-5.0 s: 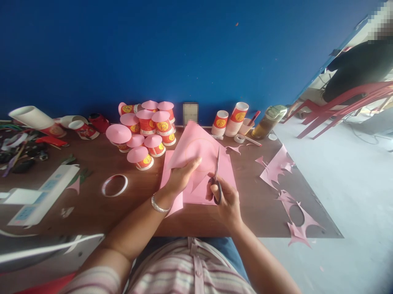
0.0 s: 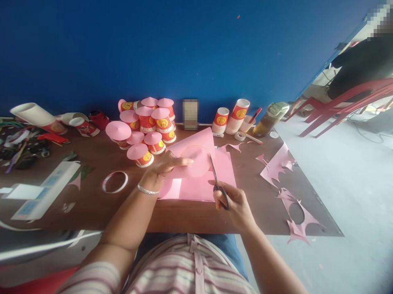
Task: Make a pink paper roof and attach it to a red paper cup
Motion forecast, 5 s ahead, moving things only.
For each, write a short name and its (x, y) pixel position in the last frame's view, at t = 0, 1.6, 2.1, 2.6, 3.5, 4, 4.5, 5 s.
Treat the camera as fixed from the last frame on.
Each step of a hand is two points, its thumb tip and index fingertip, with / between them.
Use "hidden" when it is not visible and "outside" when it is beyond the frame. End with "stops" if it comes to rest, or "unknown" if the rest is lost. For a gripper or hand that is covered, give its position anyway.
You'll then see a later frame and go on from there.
pink paper sheet with cutouts: hidden hidden hidden (198, 151) (205, 152) (208, 154) stops
right hand: (214, 190)/(206, 183) (216, 192)/(208, 184) (218, 194)/(209, 187) (218, 192)/(210, 186) (213, 193)/(207, 185) (213, 190)/(209, 187) (216, 187)/(216, 199) (217, 187)/(216, 201)

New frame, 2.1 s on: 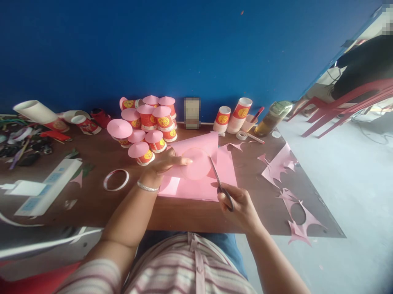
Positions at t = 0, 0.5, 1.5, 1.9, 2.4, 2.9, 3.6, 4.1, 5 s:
pink paper sheet with cutouts: hidden (199, 150) (207, 151) (209, 153) stops
right hand: (219, 193)/(210, 186) (219, 191)/(211, 185) (213, 192)/(208, 184) (214, 189)/(210, 186) (217, 187)/(217, 198) (218, 186)/(217, 200) (217, 189)/(213, 194) (217, 190)/(209, 183) (217, 191)/(209, 184)

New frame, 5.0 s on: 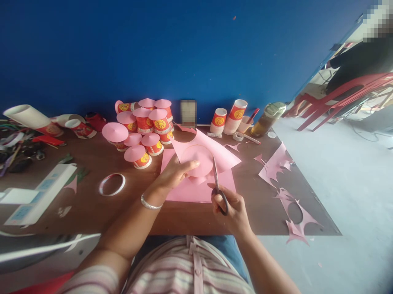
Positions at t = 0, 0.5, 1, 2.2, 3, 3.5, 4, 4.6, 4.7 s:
pink paper sheet with cutouts: (206, 157) (205, 158) hidden (209, 163) (211, 163) (212, 164) (212, 165) (225, 170) (225, 170)
left hand: (201, 161)/(194, 162) (201, 161)/(201, 154) unknown
right hand: (214, 194)/(207, 186) (214, 194)/(206, 187) (213, 194)/(206, 186) (213, 195)/(206, 189) (213, 194)/(206, 189) (212, 195)/(206, 188) (222, 199)/(210, 196) (216, 192)/(209, 191) (216, 192)/(209, 189)

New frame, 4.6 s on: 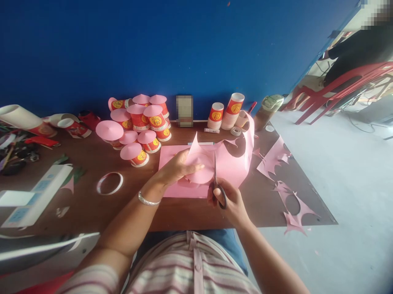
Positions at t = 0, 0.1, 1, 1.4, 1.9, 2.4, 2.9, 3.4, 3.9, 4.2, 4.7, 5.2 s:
pink paper sheet with cutouts: (222, 165) (222, 165) (218, 164) (219, 164) (219, 165) (217, 167) (216, 168) (216, 169) (214, 171) stops
left hand: (206, 167)/(207, 158) (206, 167)/(208, 157) (203, 166)/(207, 154) (202, 165)/(208, 152) (201, 167)/(208, 154) (200, 166)/(206, 152) (198, 162)/(200, 151) (198, 161)/(200, 153) (197, 161)/(199, 154) (196, 159)/(194, 159) (197, 160)/(192, 162) (197, 159)/(185, 164)
right hand: (213, 187)/(207, 187) (213, 187)/(207, 184) (212, 186)/(209, 195) (211, 186)/(208, 193) (210, 187)/(207, 192) (210, 188)/(203, 186) (211, 189)/(203, 186) (210, 191)/(205, 189) (211, 190)/(204, 186) stops

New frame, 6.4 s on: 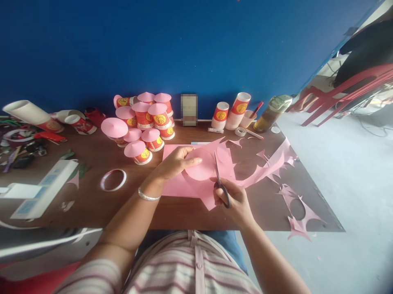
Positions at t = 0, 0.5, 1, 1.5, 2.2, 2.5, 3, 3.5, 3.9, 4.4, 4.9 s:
black-handled scissors: (219, 180) (218, 180) (218, 181) (217, 182) (216, 182) (216, 181) (217, 180) (217, 182) (215, 182) (214, 174) (206, 156)
pink paper sheet with cutouts: (215, 174) (213, 176) (212, 178) (210, 182) (208, 183) (208, 183) (207, 186) (206, 188) (205, 188) (205, 181) (201, 171)
pink paper circle: hidden hidden hidden hidden hidden hidden hidden hidden hidden (194, 157) (188, 141)
left hand: (204, 162)/(207, 158) (204, 164)/(204, 163) (202, 161)/(204, 160) (203, 160)/(205, 158) (201, 153)/(200, 152) (200, 151)/(196, 154) (207, 157)/(208, 154) (205, 155)/(204, 154) (203, 152)/(201, 151) (201, 149)/(194, 153) (194, 132)/(192, 133)
right hand: (215, 187)/(209, 181) (214, 187)/(208, 181) (214, 189)/(208, 184) (214, 190)/(208, 184) (213, 189)/(207, 183) (214, 190)/(207, 184) (213, 187)/(207, 181) (213, 189)/(207, 183) (212, 189)/(206, 183) (211, 179)/(205, 175) (204, 160)/(199, 160)

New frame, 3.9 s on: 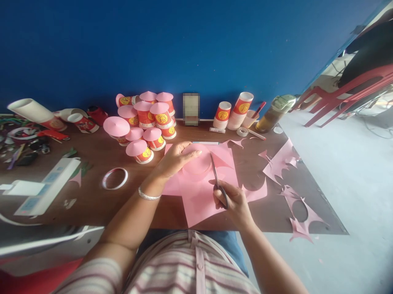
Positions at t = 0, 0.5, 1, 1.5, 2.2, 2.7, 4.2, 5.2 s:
black-handled scissors: (217, 182) (215, 174) (208, 156) (209, 157) stops
pink paper sheet with cutouts: (207, 188) (206, 181) (203, 172) (203, 168) (205, 167) (204, 168) (204, 169) (201, 171)
pink paper circle: hidden (196, 157) (190, 140) (193, 143) (196, 141) (195, 142) (194, 142) (181, 145)
left hand: (205, 152)/(203, 151) (203, 149)/(196, 152) (196, 132)/(194, 133) (196, 135)/(192, 141) (201, 135)/(194, 140) (201, 136)/(192, 141) (199, 137)/(190, 141) (183, 138)/(181, 138)
right hand: (214, 189)/(208, 183) (212, 179)/(206, 175) (206, 160)/(201, 159) (207, 160)/(202, 161) (209, 159)/(205, 158) (209, 159)/(205, 159) (209, 160)/(204, 161) (207, 162)/(206, 158)

